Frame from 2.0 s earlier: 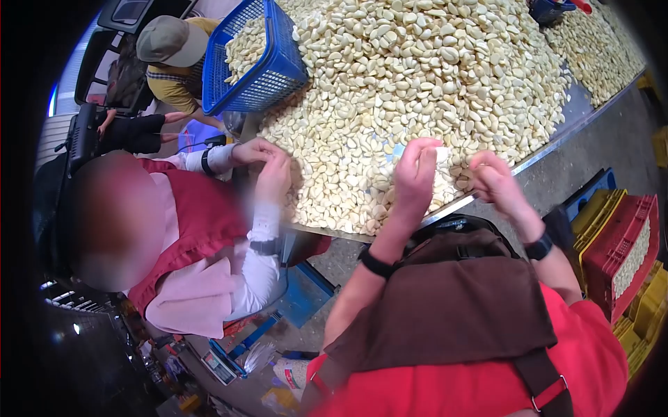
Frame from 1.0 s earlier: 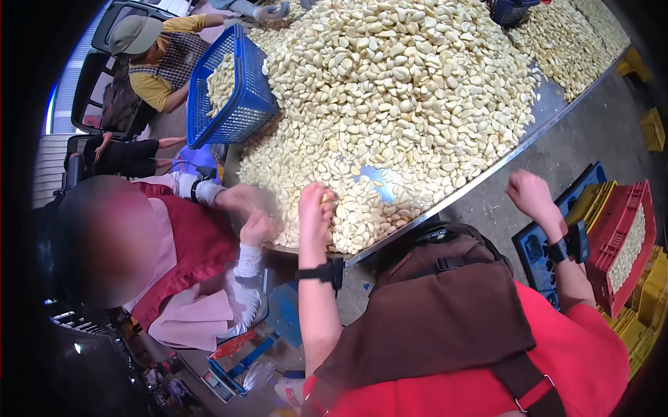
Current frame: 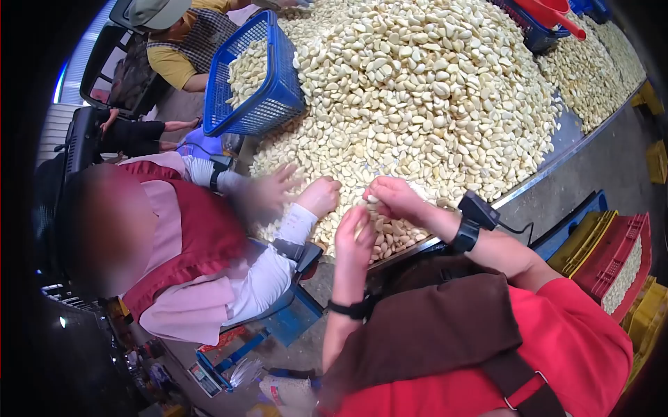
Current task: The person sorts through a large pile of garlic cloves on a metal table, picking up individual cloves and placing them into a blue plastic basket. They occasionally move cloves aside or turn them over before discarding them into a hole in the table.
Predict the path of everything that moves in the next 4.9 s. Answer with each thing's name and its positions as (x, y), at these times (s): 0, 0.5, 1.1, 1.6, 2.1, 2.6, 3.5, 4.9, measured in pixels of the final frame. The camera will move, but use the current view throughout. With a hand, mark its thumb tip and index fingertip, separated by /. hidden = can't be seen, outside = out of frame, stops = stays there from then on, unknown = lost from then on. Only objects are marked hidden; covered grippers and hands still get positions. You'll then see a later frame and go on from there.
small handful of garlic cloves: (361, 226) (416, 214) (474, 200) hidden hidden hidden hidden hidden
left hand: (356, 211)/(361, 211) (357, 296)/(365, 296) (467, 189)/(477, 175) (406, 197)/(402, 187) (416, 224)/(412, 223) (357, 182)/(354, 179) (358, 226)/(352, 224) (335, 196)/(334, 180)
right hand: (370, 184)/(367, 198) (358, 189)/(359, 189) (484, 181)/(468, 178) (515, 142)/(514, 150) (554, 115)/(545, 116) (437, 213)/(435, 200) (448, 177)/(443, 172) (397, 149)/(393, 140)

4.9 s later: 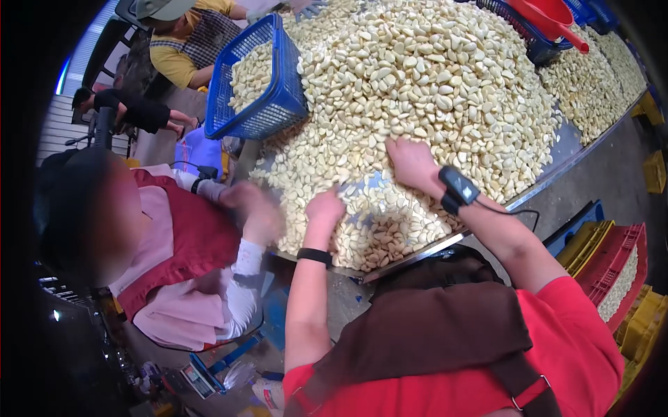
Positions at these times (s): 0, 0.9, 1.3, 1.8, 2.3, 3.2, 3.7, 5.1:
left hand: (335, 203)/(334, 187) (369, 217)/(377, 212) (338, 176)/(333, 175) (354, 188)/(357, 185) (424, 197)/(420, 193) (456, 227)/(456, 223) (373, 185)/(360, 180) (422, 227)/(416, 230)
right hand: (399, 159)/(394, 150) (355, 150)/(353, 149) (387, 166)/(397, 172) (414, 190)/(416, 204) (428, 189)/(433, 204) (455, 231)/(450, 233) (522, 250)/(523, 250) (400, 196)/(400, 195)

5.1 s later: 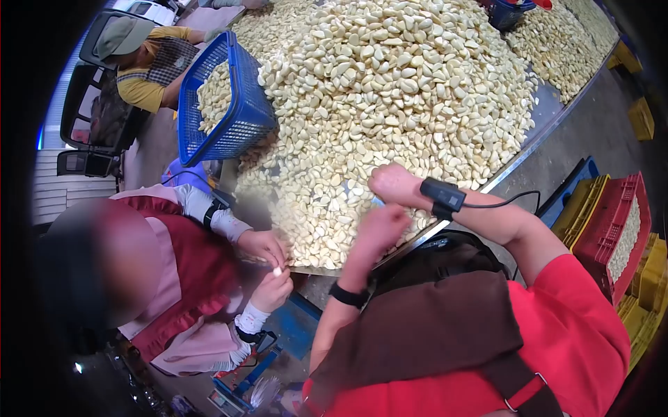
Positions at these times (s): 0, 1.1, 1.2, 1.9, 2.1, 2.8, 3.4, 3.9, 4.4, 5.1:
left hand: (408, 216)/(403, 220) (340, 182)/(339, 177) (337, 179)/(334, 176) (356, 155)/(365, 152) (332, 165)/(327, 164) (402, 208)/(385, 204) (363, 210)/(349, 191) (397, 194)/(401, 212) (411, 208)/(408, 219) (337, 246)/(322, 244)
right hand: (383, 188)/(382, 187) (433, 158)/(428, 146) (420, 159)/(417, 138) (381, 142)/(380, 139) (404, 177)/(402, 175) (391, 192)/(403, 196) (517, 220)/(523, 221) (416, 207)/(408, 196) (422, 216)/(421, 211) (505, 214)/(515, 212)

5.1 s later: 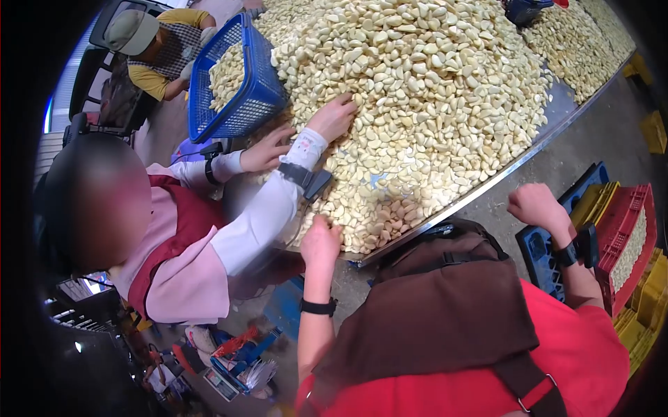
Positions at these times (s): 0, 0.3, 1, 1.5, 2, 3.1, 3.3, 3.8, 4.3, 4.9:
left hand: (341, 228)/(326, 225) (344, 226)/(331, 219) (405, 205)/(399, 205) (407, 170)/(410, 175) (371, 191)/(352, 180) (406, 185)/(406, 181) (403, 165)/(411, 168) (338, 177)/(328, 171) (387, 187)/(383, 188) (494, 220)/(496, 217)
right hand: (512, 207)/(522, 206) (425, 192)/(423, 188) (404, 196)/(411, 209) (420, 172)/(427, 184) (489, 201)/(492, 190) (406, 180)/(403, 187) (417, 177)/(415, 184) (485, 179)/(488, 169) (380, 181)/(380, 180) (456, 143)/(457, 141)

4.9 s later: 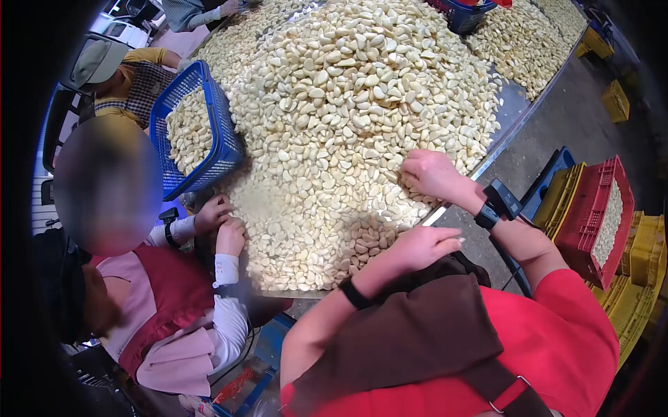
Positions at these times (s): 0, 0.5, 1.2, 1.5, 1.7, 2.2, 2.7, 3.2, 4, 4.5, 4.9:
peeled garlic clove: hidden hidden hidden hidden (328, 199) (343, 206) (344, 200) hidden hidden hidden hidden
left hand: (455, 241)/(457, 237) (289, 244)/(284, 243) (305, 214)/(291, 214) (294, 201)/(295, 207) (320, 204)/(321, 217) (339, 207)/(347, 215) (330, 203)/(340, 213) (345, 195)/(348, 199) (276, 217)/(260, 213) (282, 228)/(275, 222) (285, 184)/(277, 178)
right hand: (408, 171)/(408, 169) (383, 195)/(382, 193) (369, 167)/(369, 160) (342, 217)/(331, 207) (328, 210)/(323, 201) (349, 218)/(358, 212) (343, 213)/(354, 216) (351, 217)/(362, 216) (429, 191)/(428, 185) (312, 164)/(311, 161) (345, 199)/(352, 197)

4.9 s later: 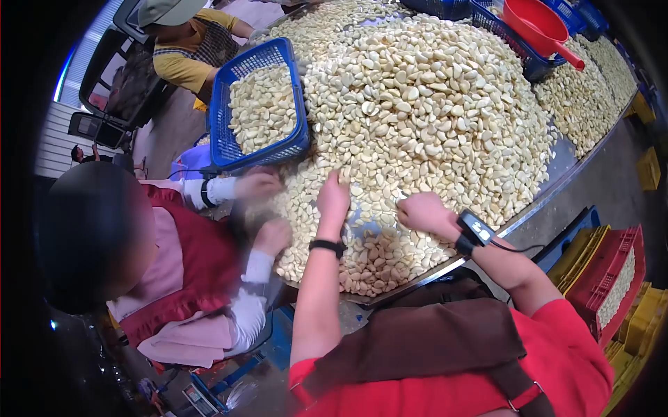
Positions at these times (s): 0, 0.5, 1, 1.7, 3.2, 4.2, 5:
left hand: (346, 184)/(338, 175) (416, 231)/(407, 222) (443, 250)/(441, 247) (372, 229)/(366, 226) (380, 191)/(369, 190) (375, 202)/(384, 208) (389, 208)/(386, 205)
right hand: (405, 214)/(410, 213) (412, 220)/(405, 226) (445, 251)/(439, 256) (482, 248)/(486, 249) (393, 162)/(394, 162) (450, 174)/(449, 172) (431, 225)/(431, 221)

